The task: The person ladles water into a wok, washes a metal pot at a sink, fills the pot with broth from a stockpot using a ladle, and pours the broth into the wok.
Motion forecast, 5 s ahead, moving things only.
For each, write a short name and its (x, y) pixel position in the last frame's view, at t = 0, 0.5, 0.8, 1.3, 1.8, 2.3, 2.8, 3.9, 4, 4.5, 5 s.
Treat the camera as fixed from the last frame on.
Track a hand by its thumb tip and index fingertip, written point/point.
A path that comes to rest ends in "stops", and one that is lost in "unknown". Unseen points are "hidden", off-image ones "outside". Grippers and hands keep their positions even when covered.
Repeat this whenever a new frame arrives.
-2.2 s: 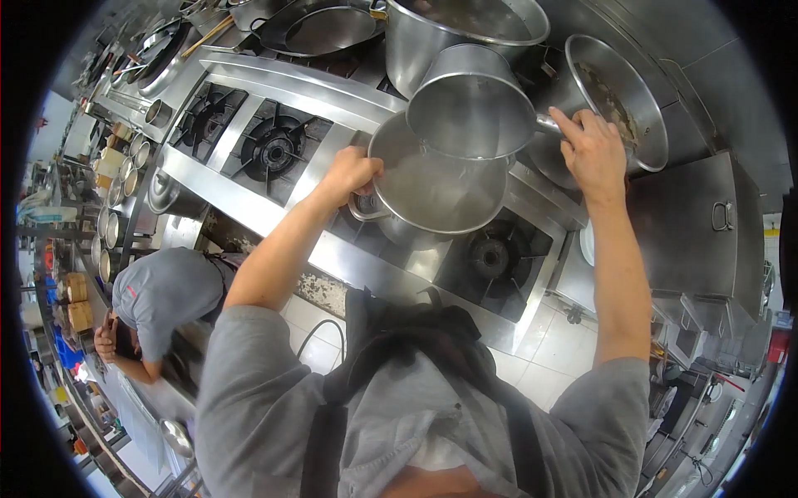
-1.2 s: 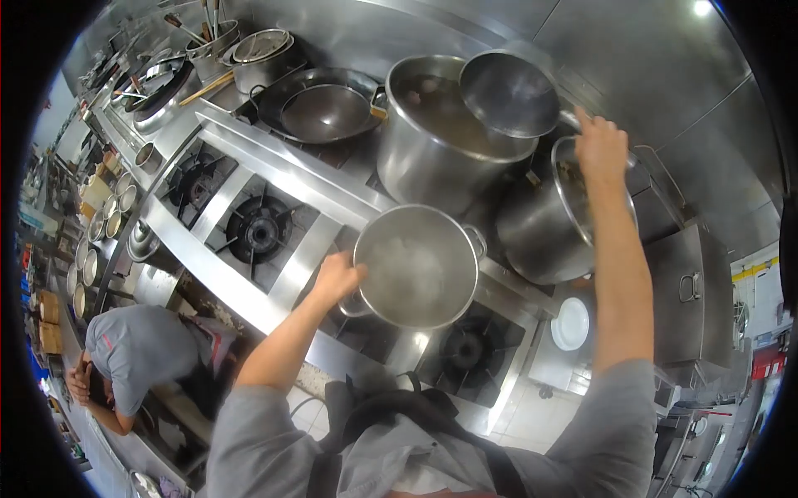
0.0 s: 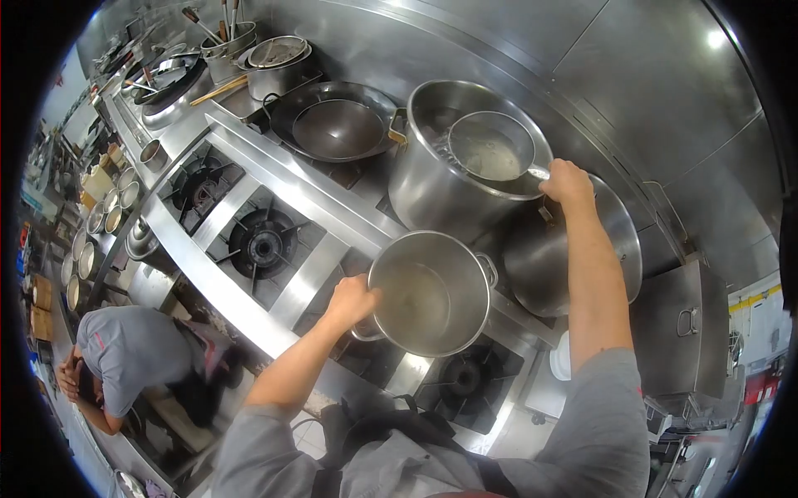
large steel dipper ladle: (491, 148) (518, 140) (538, 134) (544, 165) (534, 171) (523, 187) (545, 179) (470, 153) (467, 151) (500, 139) (544, 139)
right hand: (553, 186)/(553, 178) (576, 196)/(577, 179) (602, 198)/(602, 177) (618, 223)/(620, 196) (618, 218)/(615, 192) (605, 238)/(603, 210) (607, 238)/(614, 208) (522, 163)/(520, 161) (524, 173)/(521, 168) (558, 186)/(561, 173) (610, 205)/(613, 183)

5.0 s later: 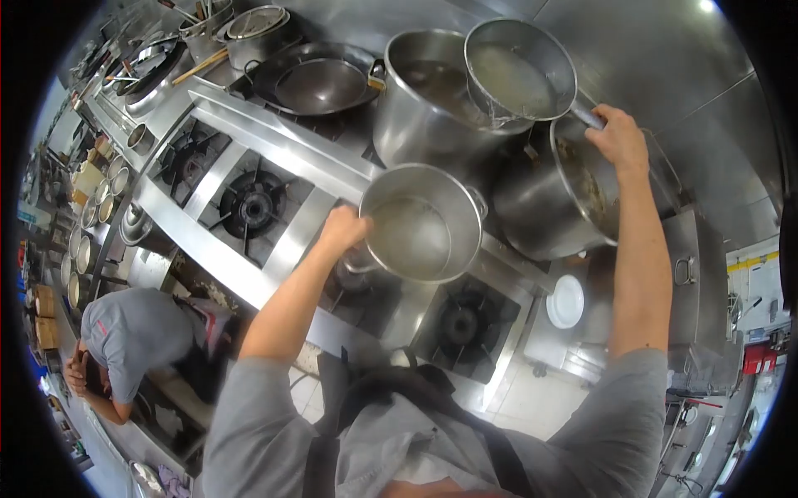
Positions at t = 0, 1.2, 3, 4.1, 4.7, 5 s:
two-handled steel pot: (419, 225) (420, 226) (404, 248) (380, 238) (421, 256) (415, 274)
large steel dipper ladle: (520, 72) (504, 120) (655, 393) hidden hidden hidden
left hand: (367, 223)/(360, 232) (371, 222)/(367, 228) (379, 268)/(367, 248) (340, 279)/(346, 257) (381, 287)/(374, 288) (373, 312)/(366, 307)
right hand: (592, 133)/(594, 114) (591, 167)/(588, 136) (634, 395)/(635, 394) (603, 405)/(599, 405) (475, 239)/(475, 240) (474, 252)/(484, 255)

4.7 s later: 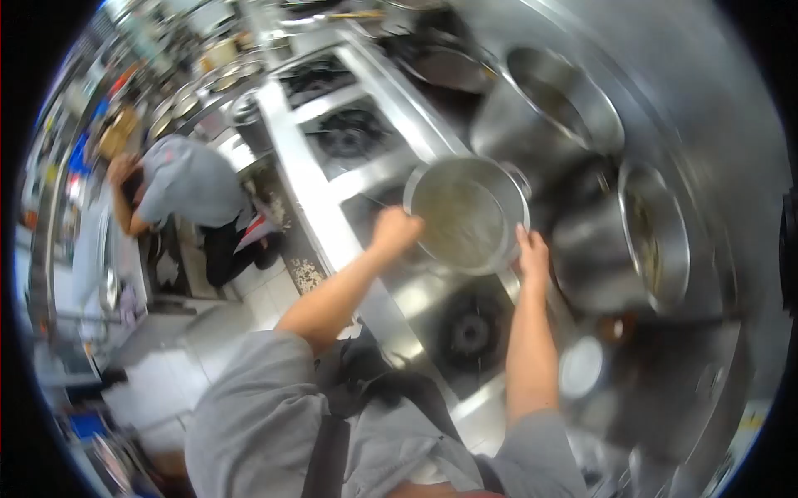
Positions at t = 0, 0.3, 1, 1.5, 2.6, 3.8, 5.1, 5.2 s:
two-handled steel pot: (464, 217) (450, 224) (264, 408) (170, 437) (89, 415) (58, 358) (44, 263) (44, 257)
left hand: (415, 221)/(409, 223) (395, 232)/(392, 231) (240, 431)/(244, 424) (174, 462)/(179, 459) (95, 436)/(98, 434) (60, 373)/(63, 373) (43, 274)/(46, 275) (43, 268)/(45, 269)
right hand: (519, 228)/(520, 234) (513, 238)/(520, 245) (321, 392)/(319, 394) (179, 415)/(179, 415) (84, 395)/(84, 395) (56, 343)/(56, 344) (44, 255)/(44, 255) (45, 249)/(45, 249)

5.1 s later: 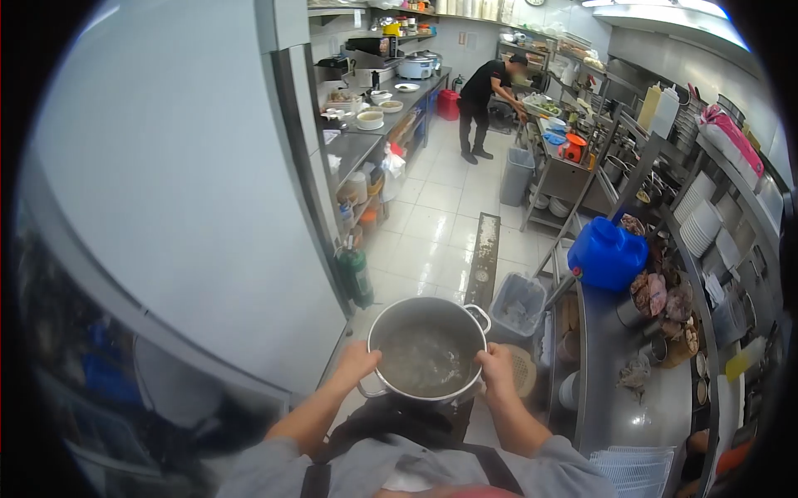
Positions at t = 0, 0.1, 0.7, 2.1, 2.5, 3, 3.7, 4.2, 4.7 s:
two-handled steel pot: (426, 350) (430, 328) (484, 207) (569, 153) (600, 165) (633, 181) (664, 189) (667, 184) (658, 169)
left hand: (377, 355)/(375, 356) (383, 333)/(381, 336) (453, 201)/(451, 207) (556, 143)/(555, 147) (591, 155)/(589, 157) (624, 173)/(622, 175) (657, 181)/(655, 183) (659, 176)/(657, 179) (651, 163)/(649, 164)
right hand: (479, 358)/(481, 360) (482, 337)/(483, 338) (515, 220)/(516, 220) (581, 165)/(581, 165) (604, 176)/(605, 175) (641, 189)/(641, 189) (672, 197)/(672, 197) (675, 192)/(676, 192) (667, 176)/(668, 177)

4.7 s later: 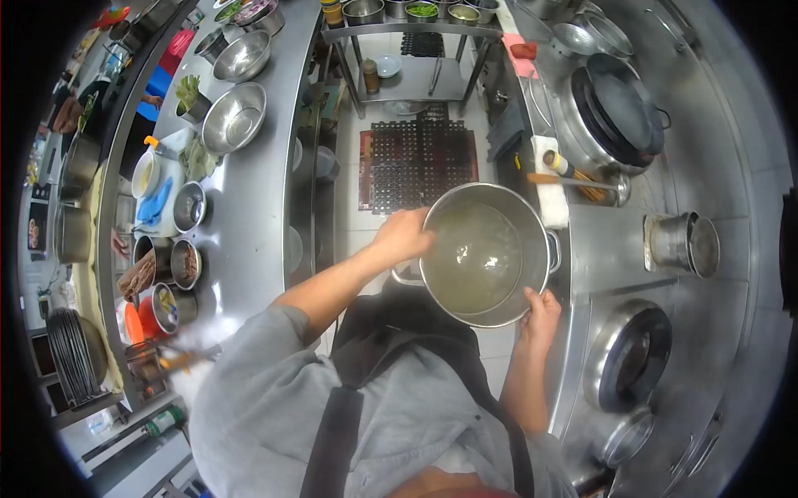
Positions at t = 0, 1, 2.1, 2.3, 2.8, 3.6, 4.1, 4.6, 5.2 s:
two-handled steel pot: (484, 255) (510, 33) (616, 18) (630, 27) (638, 33) (634, 25) (630, 25) (631, 27) (625, 21)
long-handled mesh strainer: (704, 248) (704, 248) (709, 188) (658, 120) (639, 100) (632, 90) (633, 89) (634, 88) (642, 92)
left hand: (429, 235)/(432, 220) (466, 17)/(470, 16) outside outside (641, 12)/(637, 11) (640, 6)/(636, 5) (640, 8)/(637, 8) (641, 8)/(640, 10) outside
right hand: (529, 289)/(532, 298) (543, 66)/(547, 74) (659, 143)/(663, 158) (631, 115)/(632, 119) (618, 103)/(615, 108) (613, 97)/(611, 101) (614, 95)/(612, 100) (614, 96)/(612, 99) (626, 97)/(623, 100)

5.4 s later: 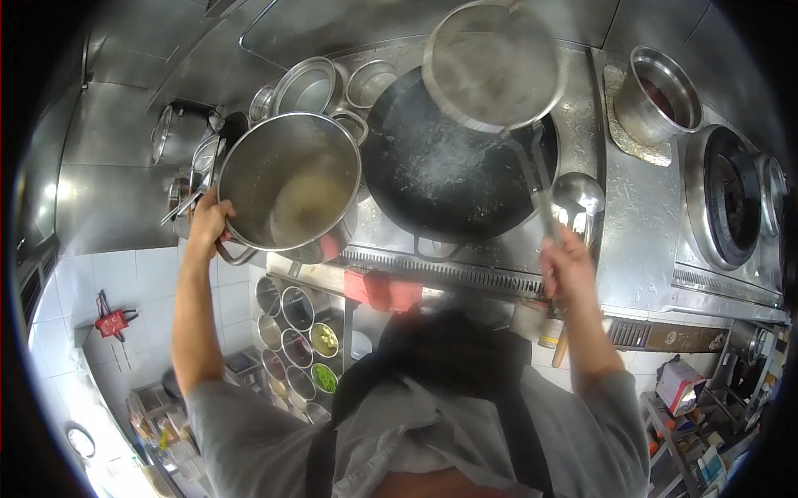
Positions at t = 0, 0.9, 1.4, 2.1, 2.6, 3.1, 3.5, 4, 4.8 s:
two-handled steel pot: (289, 184) (311, 274) (401, 381) (631, 415) (696, 303) (699, 241) stops
long-handled mesh strainer: (494, 65) (661, 67) stops
left hand: (227, 208)/(232, 192) (242, 293)/(234, 261) (298, 369)/(309, 328) (610, 437)/(626, 403) (684, 317)/(679, 297) (683, 251)/(666, 234) (741, 311)/(743, 296) (768, 352)/(771, 343) unknown
right hand: (545, 240)/(544, 218) (682, 184)/(675, 186) (597, 389)/(591, 387) (575, 447)/(572, 447) (655, 443)/(653, 442) (649, 429)/(647, 429) (685, 404)/(683, 403) (729, 390)/(726, 389) (755, 374)/(752, 378)

